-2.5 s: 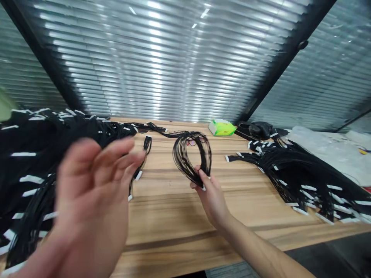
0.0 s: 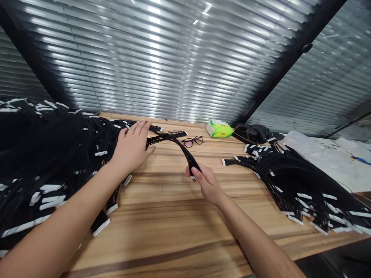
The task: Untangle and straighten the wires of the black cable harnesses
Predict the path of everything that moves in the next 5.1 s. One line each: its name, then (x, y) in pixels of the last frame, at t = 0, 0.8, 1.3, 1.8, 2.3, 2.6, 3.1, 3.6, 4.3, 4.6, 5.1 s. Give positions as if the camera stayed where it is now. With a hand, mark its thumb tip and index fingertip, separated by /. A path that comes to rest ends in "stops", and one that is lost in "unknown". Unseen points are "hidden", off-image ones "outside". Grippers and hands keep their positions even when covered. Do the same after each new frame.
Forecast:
black cable harness with white connectors: (177, 144) (184, 157) (170, 155) (168, 154) (168, 154) (189, 153) (181, 162) (191, 155) (193, 158) (188, 162) (185, 163)
left hand: (158, 147)/(155, 127) (182, 153)/(194, 161) (180, 156)/(186, 164) (182, 172)/(185, 166) (182, 161)/(185, 170) (195, 161)/(187, 180) (167, 199)/(175, 201) (155, 205)/(137, 212) (163, 207)/(177, 204) (161, 208)/(177, 206) (159, 203)/(174, 205)
right hand: (193, 165)/(188, 177) (184, 173)/(171, 185) (186, 176)/(170, 187) unknown

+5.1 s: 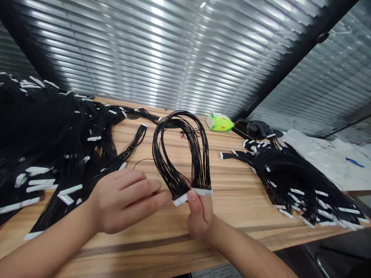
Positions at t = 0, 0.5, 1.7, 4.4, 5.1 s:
black cable harness with white connectors: (181, 152) (177, 153) (182, 150) (157, 171) (177, 153)
left hand: (152, 191)/(168, 194) (153, 192)/(164, 196) (144, 184)/(133, 191) (155, 160)/(155, 154) (168, 188)/(171, 189)
right hand: (187, 191)/(170, 198) (184, 190)/(170, 200) (192, 186)/(176, 190) (192, 183)/(174, 179) (190, 184)/(175, 184)

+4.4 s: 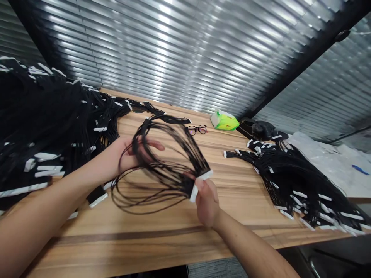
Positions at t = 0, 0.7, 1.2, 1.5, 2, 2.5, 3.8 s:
black cable harness with white connectors: (162, 164) (182, 147) (175, 148) (174, 147) (175, 150) (171, 153) (136, 193)
left hand: (161, 153)/(160, 147) (173, 181)/(175, 182) (171, 180)/(170, 183) (166, 185)/(147, 185) (155, 151)/(151, 147) (161, 153)/(161, 155) unknown
right hand: (197, 178)/(178, 173) (193, 179)/(179, 177) (186, 179)/(174, 189) (189, 172)/(178, 183) (194, 171)/(181, 177) (189, 178)/(174, 178) (179, 189)/(175, 211)

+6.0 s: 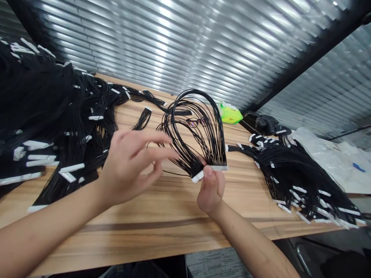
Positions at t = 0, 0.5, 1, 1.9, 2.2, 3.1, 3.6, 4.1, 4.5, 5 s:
black cable harness with white connectors: (192, 133) (184, 138) (171, 143) (157, 153) (143, 166) (140, 187) (175, 145) (177, 143) (176, 142) (184, 137)
left hand: (159, 157)/(173, 153) (172, 176)/(178, 177) (169, 174)/(161, 179) (152, 134)/(159, 130) (155, 156)/(164, 157) (169, 176)/(171, 176) (159, 142)/(158, 132) unknown
right hand: (205, 167)/(192, 160) (196, 173)/(176, 173) (185, 171)/(175, 183) (185, 172)/(171, 181) (179, 179)/(176, 197) (178, 182)/(166, 206) (201, 170)/(178, 167) (195, 176)/(176, 174) (193, 177)/(173, 180) (195, 179)/(178, 184)

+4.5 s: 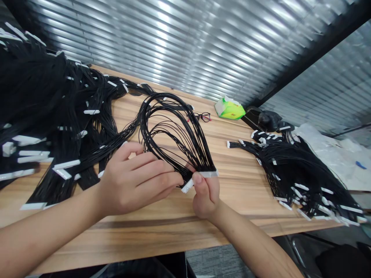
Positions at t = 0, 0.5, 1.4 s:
black cable harness with white connectors: (176, 137) (184, 133) (187, 130)
left hand: (172, 177)/(178, 179) (177, 180)/(180, 178) (142, 150)/(142, 160)
right hand: (193, 175)/(172, 178) (195, 177)/(178, 181) (214, 154)/(203, 164)

